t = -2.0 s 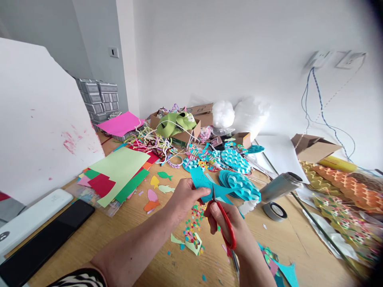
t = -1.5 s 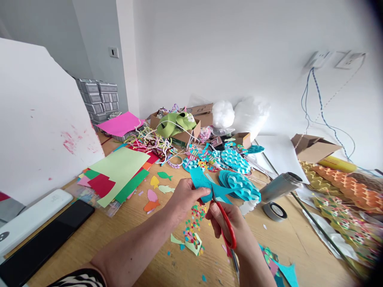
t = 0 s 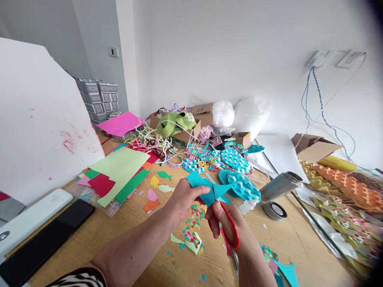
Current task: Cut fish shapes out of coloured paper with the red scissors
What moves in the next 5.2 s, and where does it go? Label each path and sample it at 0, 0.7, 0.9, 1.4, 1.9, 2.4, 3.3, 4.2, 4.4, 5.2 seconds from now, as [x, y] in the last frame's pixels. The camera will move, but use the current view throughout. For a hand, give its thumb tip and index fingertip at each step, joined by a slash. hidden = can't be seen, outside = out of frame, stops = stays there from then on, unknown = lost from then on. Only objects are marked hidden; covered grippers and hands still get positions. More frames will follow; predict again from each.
left hand: [212, 188]/[206, 191] [213, 188]/[205, 191] [212, 189]/[205, 193] [212, 190]/[208, 192] [212, 190]/[206, 194] [211, 191]/[207, 195] [210, 192]/[209, 195] [213, 188]/[209, 194] [205, 174]/[202, 191] [216, 191]/[212, 197]

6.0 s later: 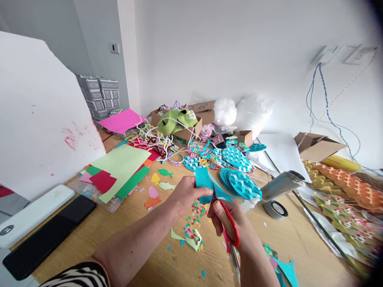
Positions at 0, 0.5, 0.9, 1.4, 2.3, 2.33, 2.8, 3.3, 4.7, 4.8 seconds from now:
turquoise paper piece: [205, 182] [205, 181] [204, 181] [204, 181] [206, 179] [207, 179] [208, 179] [210, 178] stops
left hand: [213, 191]/[210, 196] [213, 191]/[210, 195] [213, 191]/[209, 195] [212, 191]/[209, 195] [214, 190]/[210, 193] [214, 190]/[210, 193] [213, 191]/[210, 194] [213, 191]/[211, 194] [211, 185]/[206, 188] [210, 184]/[205, 187]

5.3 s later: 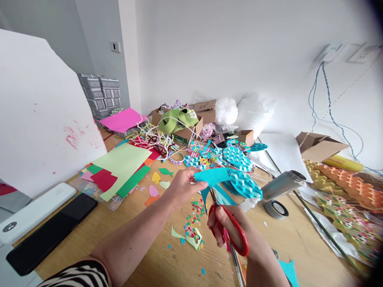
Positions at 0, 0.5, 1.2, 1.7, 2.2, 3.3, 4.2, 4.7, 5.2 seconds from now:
turquoise paper piece: [212, 177] [212, 176] [215, 182] [213, 177] [213, 178] [215, 182] [214, 179] [215, 185] [214, 186]
left hand: [211, 185]/[206, 185] [212, 182]/[210, 182] [213, 190]/[212, 188] [210, 184]/[204, 187] [213, 187]/[209, 189] [214, 190]/[211, 192] [216, 191]/[210, 193] [212, 197]/[208, 198] [212, 196]/[207, 197]
right hand: [214, 206]/[210, 229] [212, 205]/[210, 228] [212, 204]/[208, 224] [213, 206]/[206, 224] [213, 205]/[206, 224] [212, 204]/[209, 225] [213, 202]/[209, 221] [216, 212]/[211, 232] [215, 211]/[207, 226]

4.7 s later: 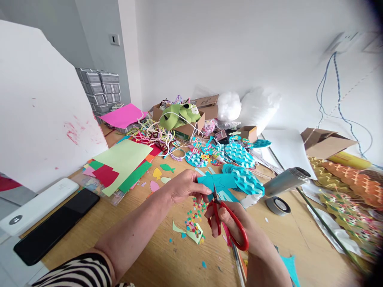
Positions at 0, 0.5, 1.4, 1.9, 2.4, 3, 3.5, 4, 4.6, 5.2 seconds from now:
turquoise paper piece: [217, 182] [216, 182] [216, 182] [217, 183] [219, 182] [221, 184] [221, 186] [221, 184] [220, 172] [219, 175]
left hand: [214, 194]/[209, 194] [214, 192]/[209, 193] [213, 193]/[208, 193] [213, 192]/[209, 193] [216, 188]/[209, 190] [217, 189]/[211, 190] [215, 189]/[211, 191] [214, 185]/[210, 188] [212, 179]/[205, 180] [217, 185]/[211, 187]
right hand: [218, 208]/[212, 228] [217, 207]/[208, 221] [222, 206]/[208, 222] [219, 208]/[210, 224] [217, 205]/[210, 221] [215, 207]/[215, 225] [214, 209]/[212, 222] [215, 209]/[213, 222] [218, 201]/[213, 216] [214, 203]/[213, 217]

